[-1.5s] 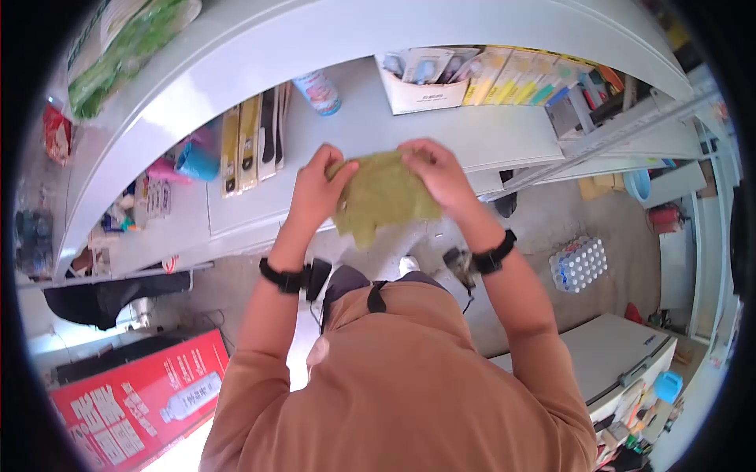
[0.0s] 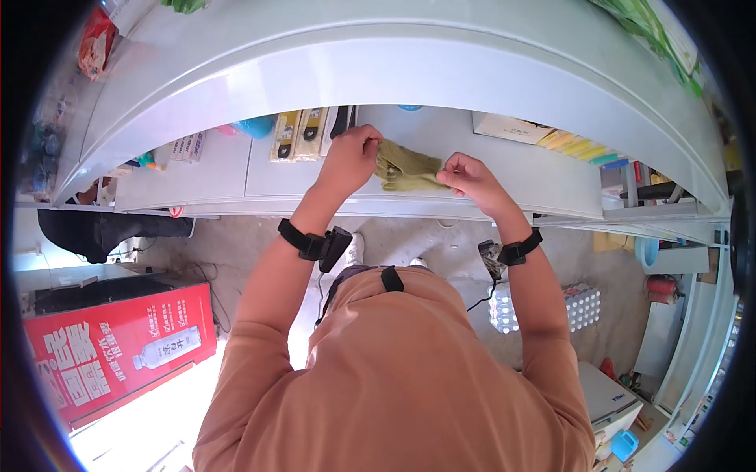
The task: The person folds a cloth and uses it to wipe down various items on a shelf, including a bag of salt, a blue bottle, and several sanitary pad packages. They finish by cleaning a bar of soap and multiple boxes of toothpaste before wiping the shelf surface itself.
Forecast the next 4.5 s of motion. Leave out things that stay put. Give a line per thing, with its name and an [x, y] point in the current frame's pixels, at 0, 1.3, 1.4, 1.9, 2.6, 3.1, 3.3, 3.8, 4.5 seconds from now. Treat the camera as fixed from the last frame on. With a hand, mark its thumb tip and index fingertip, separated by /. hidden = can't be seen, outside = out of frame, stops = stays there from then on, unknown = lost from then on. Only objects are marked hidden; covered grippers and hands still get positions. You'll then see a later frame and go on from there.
olive green cloth: [409, 169] [416, 146] [415, 146] [428, 128] [405, 158] [411, 151] [421, 149] [418, 154] [417, 160]
left hand: [373, 141]/[378, 138] [410, 142]/[415, 115] [400, 144]/[409, 123] [374, 101]/[379, 91] [363, 208]/[378, 190] [375, 161]/[373, 148] [394, 152]/[390, 127] [381, 131]/[381, 125] [402, 136]/[401, 127]
right hand: [439, 176]/[449, 177] [431, 137]/[431, 123] [438, 145]/[439, 132] [496, 117]/[493, 104] [444, 202]/[440, 194] [445, 146]/[446, 139] [449, 136]/[455, 125] [453, 141]/[452, 131] [433, 133]/[437, 126]

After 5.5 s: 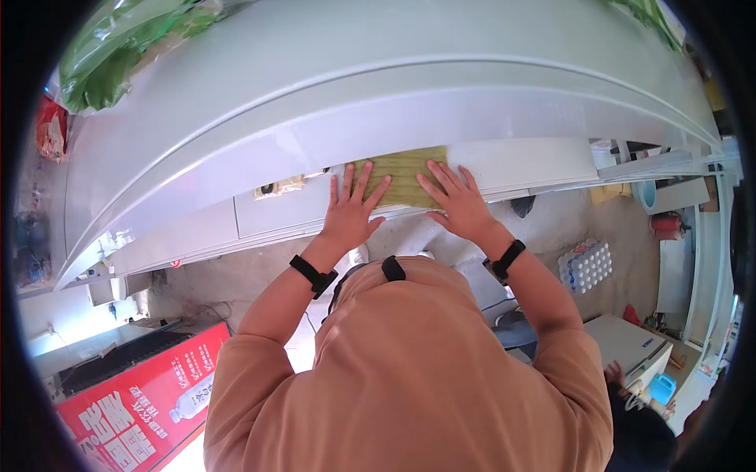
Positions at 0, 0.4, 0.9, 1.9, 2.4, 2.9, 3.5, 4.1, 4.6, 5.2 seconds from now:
olive green cloth: [398, 177] [420, 203] [394, 252] [245, 320] [239, 318] [241, 341] [299, 319] [379, 256] [354, 265] [359, 286]
left hand: [385, 222]/[387, 178] [409, 225]/[414, 194] [379, 239]/[387, 230] [220, 320]/[232, 300] [222, 325]/[229, 305] [223, 328]/[248, 312] [281, 321]/[296, 306] [358, 250]/[366, 227] [330, 264]/[348, 249] [331, 275]/[366, 252]
right hand: [430, 212]/[422, 176] [442, 206]/[433, 193] [419, 235]/[416, 193] [246, 298]/[254, 288] [239, 308]/[247, 296] [234, 337]/[238, 323] [297, 309]/[302, 298] [546, 117]/[570, 109] [567, 108]/[599, 101] [342, 340]/[365, 276]

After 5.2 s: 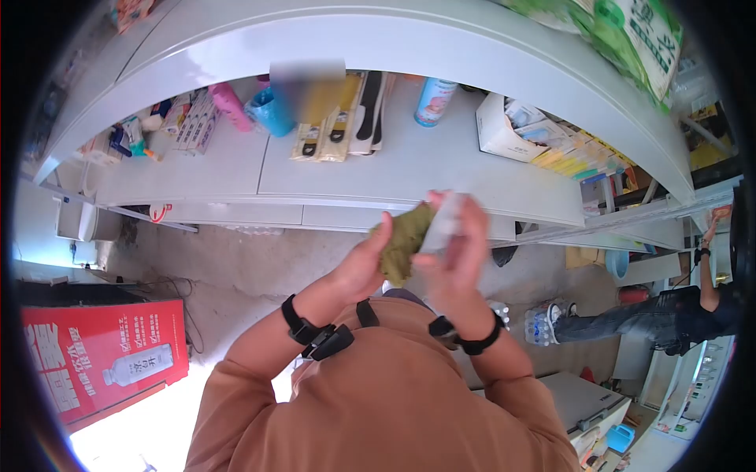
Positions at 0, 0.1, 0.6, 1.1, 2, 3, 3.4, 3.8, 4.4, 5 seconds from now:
olive green cloth: [405, 240] [424, 221] [310, 269] [171, 282] [443, 238] [299, 251] [292, 335] [280, 333] [426, 360] [519, 268]
long toothbrush package with white backing: [444, 224] [344, 244] [229, 319] [208, 300] [392, 291] [383, 247] [301, 305] [284, 340] [468, 278] [540, 285]
left hand: [389, 217]/[414, 214] [368, 234]/[401, 221] [254, 283]/[303, 267] [134, 281]/[202, 245] [425, 265]/[452, 231] [302, 254]/[303, 239] [282, 304]/[320, 308] [266, 285]/[309, 294] [409, 313]/[436, 315] [534, 219]/[544, 233]
right hand: [410, 262]/[451, 200] [337, 274]/[361, 220] [225, 344]/[220, 306] [210, 316]/[203, 279] [391, 311]/[395, 278] [460, 226]/[448, 188] [315, 242]/[305, 234] [275, 292]/[274, 274] [514, 218]/[496, 205] [553, 246]/[545, 223]

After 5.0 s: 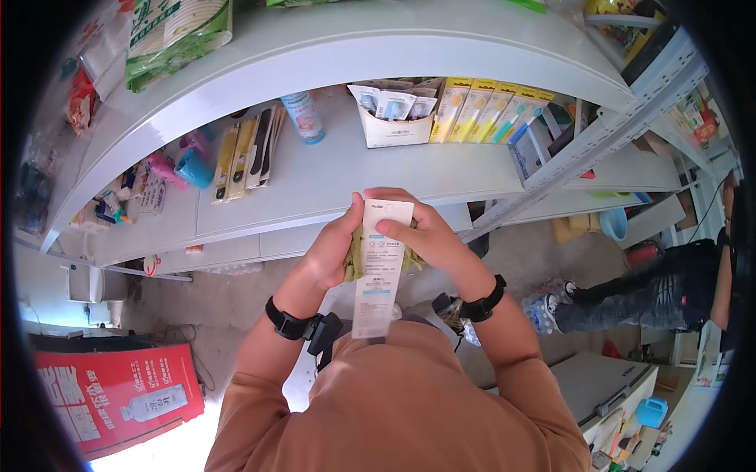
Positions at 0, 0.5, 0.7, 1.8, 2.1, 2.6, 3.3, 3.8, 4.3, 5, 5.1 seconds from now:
olive green cloth: [358, 254] [349, 269] [338, 258] [258, 255] [257, 275] [246, 306] [151, 230] [139, 244] [135, 252] [87, 268] [83, 276]
long toothbrush package with white backing: [380, 267] [410, 207] [400, 204] hidden hidden hidden hidden hidden hidden hidden hidden
white and teal salt bag: [113, 206] [113, 206] [113, 206] [113, 206] [113, 206] [113, 206] [113, 206] [113, 206] [132, 212] [87, 273] [83, 280]
left hand: [353, 197]/[391, 210] [351, 240]/[367, 236] [339, 224]/[354, 228] [247, 239]/[261, 237] [236, 268]/[256, 258] [233, 316]/[239, 313] [146, 326]/[148, 323] [105, 267]/[104, 263] [138, 210]/[125, 208] [90, 284]/[99, 267] [87, 289]/[98, 275]
right hand: [381, 220]/[370, 198] [447, 169]/[441, 137] [430, 185]/[453, 135] [405, 111]/[419, 94] [327, 197]/[330, 169] [247, 294]/[251, 283] [155, 245]/[147, 227] [141, 260]/[138, 247] [135, 264]/[136, 255] [89, 281]/[87, 265] [86, 291]/[79, 274]

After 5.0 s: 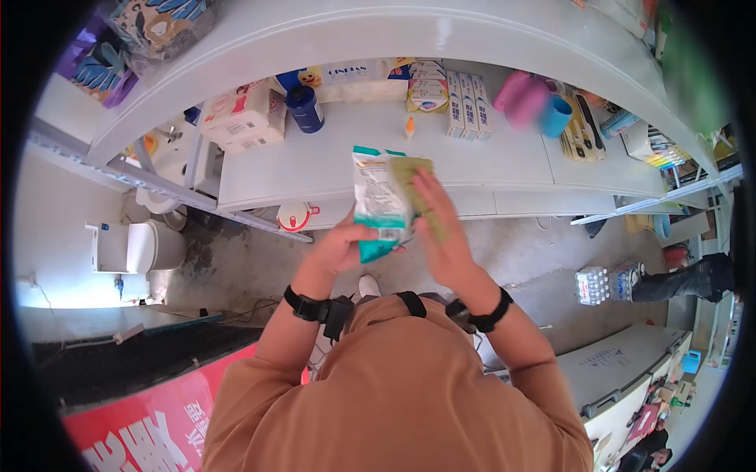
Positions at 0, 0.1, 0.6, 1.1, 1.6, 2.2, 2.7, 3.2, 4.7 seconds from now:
olive green cloth: [415, 189] [417, 205] [492, 283] [535, 268] [419, 244] [305, 225] [387, 227] [490, 255] [511, 269]
white and teal salt bag: [380, 203] [384, 217] [471, 288] [531, 292] [373, 217] [246, 201] [341, 185] [454, 240] [454, 242]
left hand: [373, 230]/[389, 195] [394, 241]/[409, 209] [457, 309]/[463, 272] [517, 313]/[510, 259] [348, 213]/[337, 160] [248, 205]/[275, 165] [367, 201]/[377, 185] [447, 223]/[466, 213] [432, 234]/[444, 209]
right hand: [415, 221]/[417, 181] [402, 245]/[403, 198] [476, 338]/[487, 289] [535, 305]/[522, 248] [366, 247]/[382, 195] [309, 256]/[294, 204] [388, 252]/[385, 206] [488, 272]/[485, 248] [507, 305]/[493, 250]

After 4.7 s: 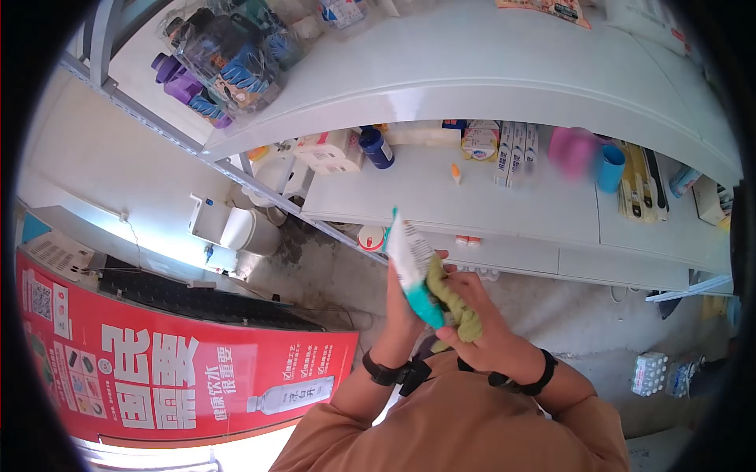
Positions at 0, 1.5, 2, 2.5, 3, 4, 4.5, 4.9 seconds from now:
olive green cloth: [452, 301] [465, 220] [490, 273] [498, 288] [496, 272] [495, 281] [496, 302] [494, 303]
white and teal salt bag: [412, 267] [431, 206] hidden hidden hidden [461, 142] stops
dark blue bottle: [376, 147] [376, 147] [375, 157] [375, 168] [376, 193] [496, 223] [464, 313] [466, 290]
left hand: [398, 257]/[430, 243] [417, 201]/[419, 192] [413, 158]/[409, 147] [386, 161]/[367, 147] [368, 181]/[382, 180] [447, 208]/[518, 218] [446, 334]/[439, 283] [485, 315]/[469, 279]
right hand: [437, 331]/[440, 281] [437, 225]/[447, 204] [490, 262]/[496, 262] [497, 278]/[502, 279] [493, 273]/[501, 268] [473, 320]/[489, 276] [469, 364]/[492, 269] [479, 341]/[505, 279]

